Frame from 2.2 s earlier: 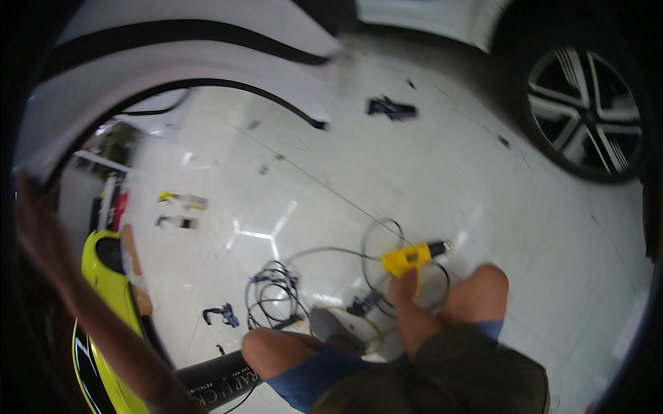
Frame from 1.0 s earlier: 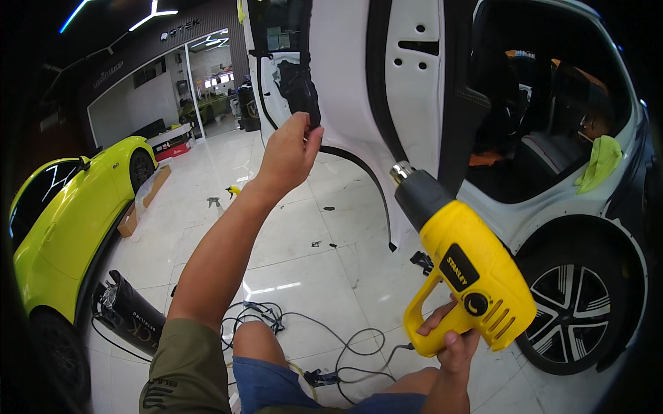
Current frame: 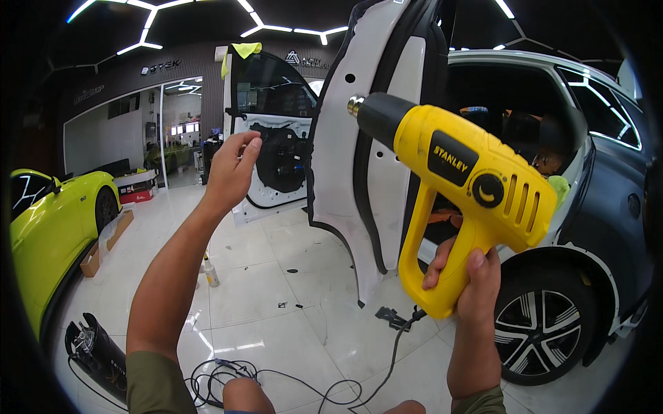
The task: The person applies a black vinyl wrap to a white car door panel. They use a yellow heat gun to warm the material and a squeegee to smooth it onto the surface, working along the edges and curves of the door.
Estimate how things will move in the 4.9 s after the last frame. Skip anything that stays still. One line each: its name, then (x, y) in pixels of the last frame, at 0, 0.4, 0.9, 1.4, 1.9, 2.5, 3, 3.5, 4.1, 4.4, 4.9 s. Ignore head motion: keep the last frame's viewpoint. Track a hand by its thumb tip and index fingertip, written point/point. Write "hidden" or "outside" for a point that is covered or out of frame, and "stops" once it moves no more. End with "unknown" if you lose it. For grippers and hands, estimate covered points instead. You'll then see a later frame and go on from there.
yellow heat gun: (461, 168) (430, 195) (427, 209) (437, 229) (450, 237) (431, 226) (417, 260) (412, 309) (421, 307) (470, 266) (491, 221)
left hand: (255, 141)/(256, 135) (270, 99)/(279, 103) (267, 121)/(281, 127) (287, 148)/(293, 148) (290, 145)/(293, 150) (212, 204)/(231, 208) (237, 267)/(248, 265) (306, 199)/(295, 208) (307, 197)/(294, 206) (308, 203)/(302, 191) (257, 85)/(280, 98)
right hand: (477, 250)/(453, 223) (462, 262)/(435, 241) (454, 277)/(429, 263) (462, 289)/(432, 269) (474, 294)/(448, 276) (460, 291)/(430, 268) (444, 310)/(418, 294) (432, 346)/(417, 337) (443, 349)/(426, 335) (485, 328)/(455, 299) (533, 254)/(484, 241)

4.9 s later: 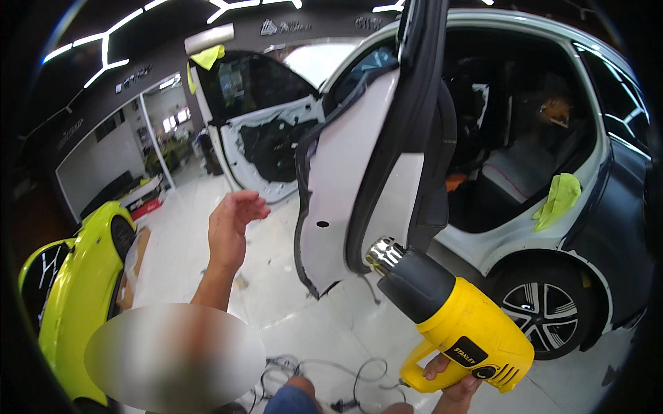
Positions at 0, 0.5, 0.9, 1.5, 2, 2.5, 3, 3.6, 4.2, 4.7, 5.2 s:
yellow heat gun: (466, 331) (490, 353) (506, 359) (434, 392) outside hidden hidden hidden hidden hidden hidden
left hand: (224, 197)/(255, 195) (214, 159)/(258, 170) (275, 203)/(293, 204) (276, 208)/(296, 193) (287, 227)/(304, 206) (294, 233)/(290, 211) (295, 249)/(294, 216) (286, 322)/(288, 305) (290, 337)/(294, 322) (302, 350)/(307, 336) (292, 353)/(297, 342)
right hand: (480, 378)/(457, 342) (524, 410)/(491, 380) outside/(498, 398) (427, 412)/(426, 402) outside outside (329, 245)/(332, 233) (314, 209)/(319, 208) (320, 205)/(323, 208) (324, 220)/(328, 222) (320, 220)/(319, 221)

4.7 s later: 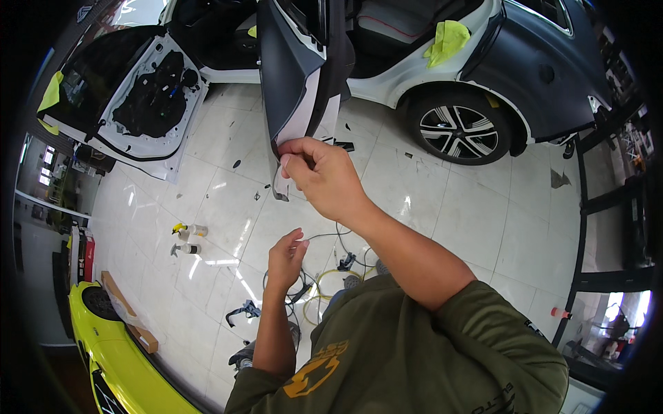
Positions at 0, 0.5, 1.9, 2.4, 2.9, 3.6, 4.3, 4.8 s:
left hand: (305, 244)/(300, 232) (301, 250)/(296, 241) (257, 167)/(252, 148) (263, 159)/(254, 137) (264, 155)/(253, 133) (255, 160)/(247, 139) (250, 163)/(246, 144) (260, 173)/(255, 169)
right hand: (285, 161)/(283, 157) (282, 162)/(278, 161) (277, 157)/(272, 158) (280, 153)/(275, 153) (280, 156)/(280, 154) (271, 151)/(267, 152) (288, 168)/(282, 162) (313, 169)/(308, 165)

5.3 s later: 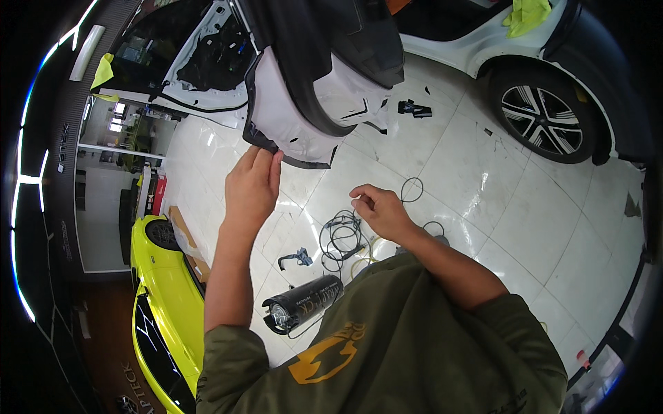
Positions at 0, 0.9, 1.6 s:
left hand: (279, 156)/(270, 161) (277, 149)/(270, 146) (264, 145)/(263, 134)
right hand: (357, 203)/(356, 196) (351, 203)/(350, 198) (285, 153)/(284, 143)

